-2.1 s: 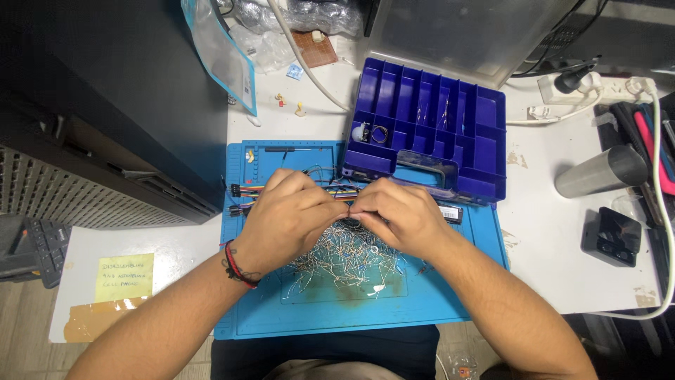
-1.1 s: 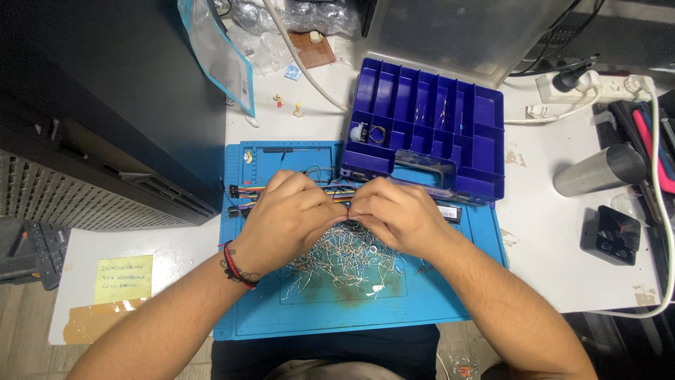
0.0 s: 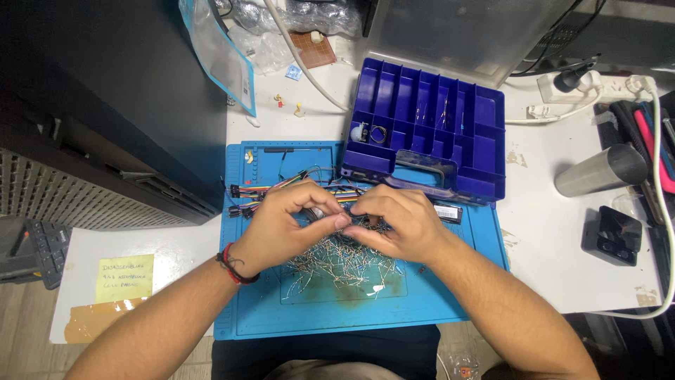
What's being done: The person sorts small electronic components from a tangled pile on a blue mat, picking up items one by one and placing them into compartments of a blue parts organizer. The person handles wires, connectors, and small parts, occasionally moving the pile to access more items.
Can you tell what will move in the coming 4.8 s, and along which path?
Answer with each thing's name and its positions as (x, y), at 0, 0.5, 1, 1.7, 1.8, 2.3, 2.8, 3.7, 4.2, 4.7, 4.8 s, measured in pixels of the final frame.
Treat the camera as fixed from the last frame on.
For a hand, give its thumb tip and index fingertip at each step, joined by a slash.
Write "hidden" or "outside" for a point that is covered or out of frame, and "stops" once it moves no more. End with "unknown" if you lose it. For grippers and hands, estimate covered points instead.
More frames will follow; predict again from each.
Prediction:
small resistor with wire leads: (347, 220) (350, 223) (389, 170) (434, 108) hidden hidden hidden hidden hidden hidden hidden
left hand: (344, 221)/(341, 214) (347, 227)/(340, 221) (328, 194)/(326, 176) (337, 210)/(343, 202) (335, 212)/(341, 204) (334, 239)/(339, 225) (341, 235)/(342, 226) (335, 235)/(338, 227) (340, 238)/(339, 222) (344, 219)/(339, 219) (344, 218)/(340, 218)
right hand: (347, 225)/(350, 208) (353, 220)/(357, 223) (390, 167)/(397, 177) (433, 119)/(444, 123) (430, 119)/(445, 119) (414, 147)/(418, 135) (377, 184)/(376, 182) (356, 233)/(366, 233) (352, 231)/(366, 231) (352, 216)/(362, 216) (353, 213)/(358, 213)

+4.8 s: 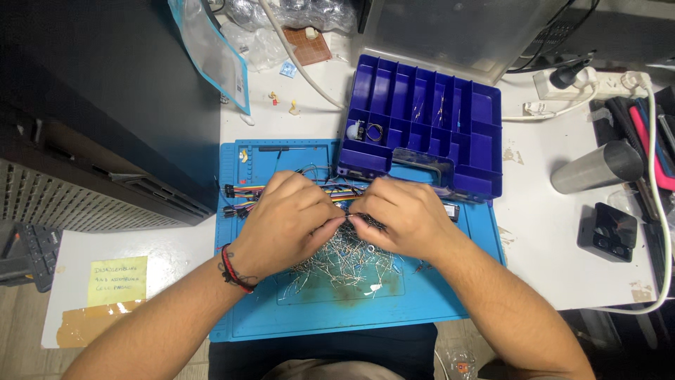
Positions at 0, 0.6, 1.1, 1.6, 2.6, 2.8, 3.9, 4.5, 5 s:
left hand: (340, 218)/(337, 218) (339, 220)/(338, 212) (344, 222)/(347, 215) (343, 221)/(349, 220) (342, 220)/(346, 219) (339, 216)/(343, 209) (329, 231)/(331, 219) (332, 241)/(335, 230) (327, 232)/(326, 225)
right hand: (349, 213)/(355, 212) (352, 214)/(355, 217) (352, 216)/(355, 220) (351, 220)/(358, 223) (357, 216)/(359, 220) (359, 212)/(361, 215) (424, 114)/(452, 97) (381, 173)/(382, 167) (363, 198)/(365, 196)

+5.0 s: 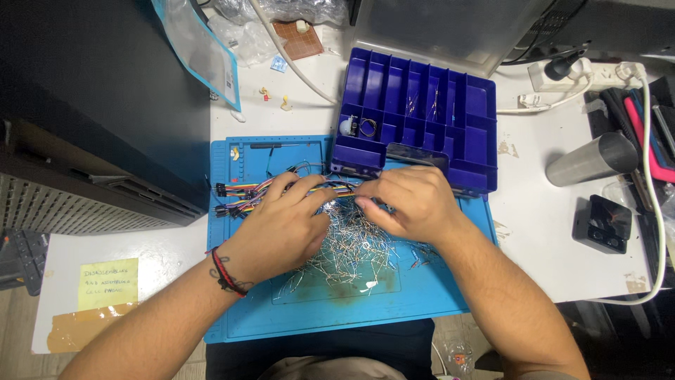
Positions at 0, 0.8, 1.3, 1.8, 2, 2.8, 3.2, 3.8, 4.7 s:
left hand: (321, 230)/(320, 223) (336, 219)/(337, 215) (331, 214)/(332, 211) (331, 215)/(335, 213) (333, 216)/(337, 211) (331, 219)/(340, 219) stops
right hand: (357, 195)/(358, 193) (345, 218)/(348, 218) (350, 213)/(353, 215) (344, 213)/(344, 212) (345, 213)/(346, 214) (341, 221)/(348, 220) (342, 219)/(348, 220) stops

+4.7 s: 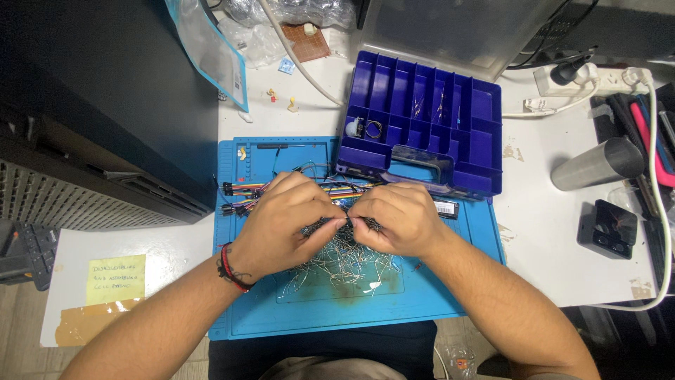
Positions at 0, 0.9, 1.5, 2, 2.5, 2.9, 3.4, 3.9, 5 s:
right hand: (349, 215)/(351, 217) (356, 209)/(361, 212) (350, 209)/(355, 210) (342, 223)/(346, 215) (346, 213)/(346, 204) (348, 210)/(348, 209) (346, 216)/(351, 216) stops

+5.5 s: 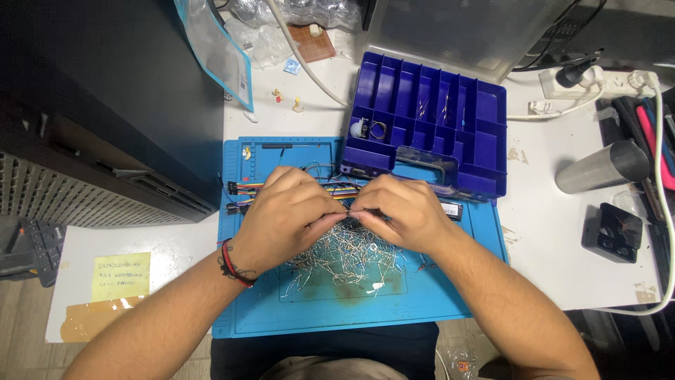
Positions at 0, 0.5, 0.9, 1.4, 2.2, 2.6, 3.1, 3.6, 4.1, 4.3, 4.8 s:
small resistor with wire leads: (348, 213) (348, 215) (350, 211) (348, 209) (347, 206) (346, 209) (347, 204) (342, 209) (409, 132) (434, 101) hidden
left hand: (340, 215)/(342, 212) (338, 211)/(345, 209) (338, 211)/(345, 208) (341, 210)/(346, 208) (339, 211)/(346, 207) (337, 212)/(346, 209) (335, 212)/(343, 207) (342, 214)/(345, 208) (336, 205)/(340, 193) (336, 205)/(343, 194) (324, 196)/(337, 191)
right hand: (353, 208)/(353, 209) (351, 211)/(351, 213) (355, 206)/(352, 210) (350, 207)/(348, 205) (351, 201)/(346, 203) (351, 204)/(344, 206) (349, 212)/(350, 185) (339, 226)/(343, 185) (397, 154)/(421, 105) (423, 119)/(448, 71) (436, 115)/(458, 80)

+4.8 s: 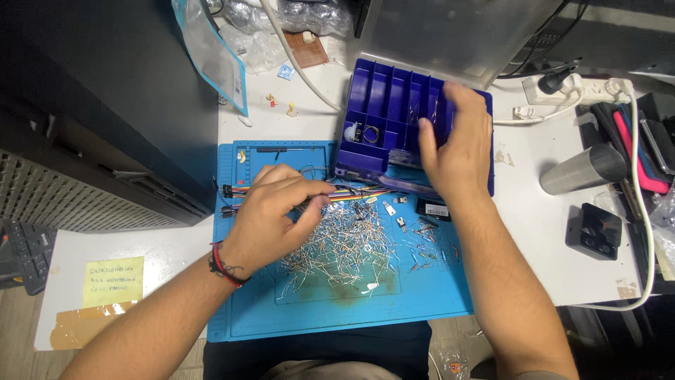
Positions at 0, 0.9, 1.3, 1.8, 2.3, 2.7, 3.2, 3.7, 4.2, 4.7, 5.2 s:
left hand: (320, 199)/(333, 193) (328, 234)/(331, 231) (338, 219)/(336, 215) (339, 217)/(343, 209) (342, 222)/(345, 208) (339, 219)/(340, 211) (336, 214)/(337, 213) stops
right hand: (426, 120)/(447, 86) (365, 189)/(364, 189) (355, 212)/(354, 198) (348, 215)/(348, 214) (351, 210)/(351, 210) (350, 210)/(353, 209) (345, 214)/(349, 211) (347, 213)/(348, 214) (347, 216)/(346, 216) (346, 218)/(347, 217) (347, 213)/(345, 216)

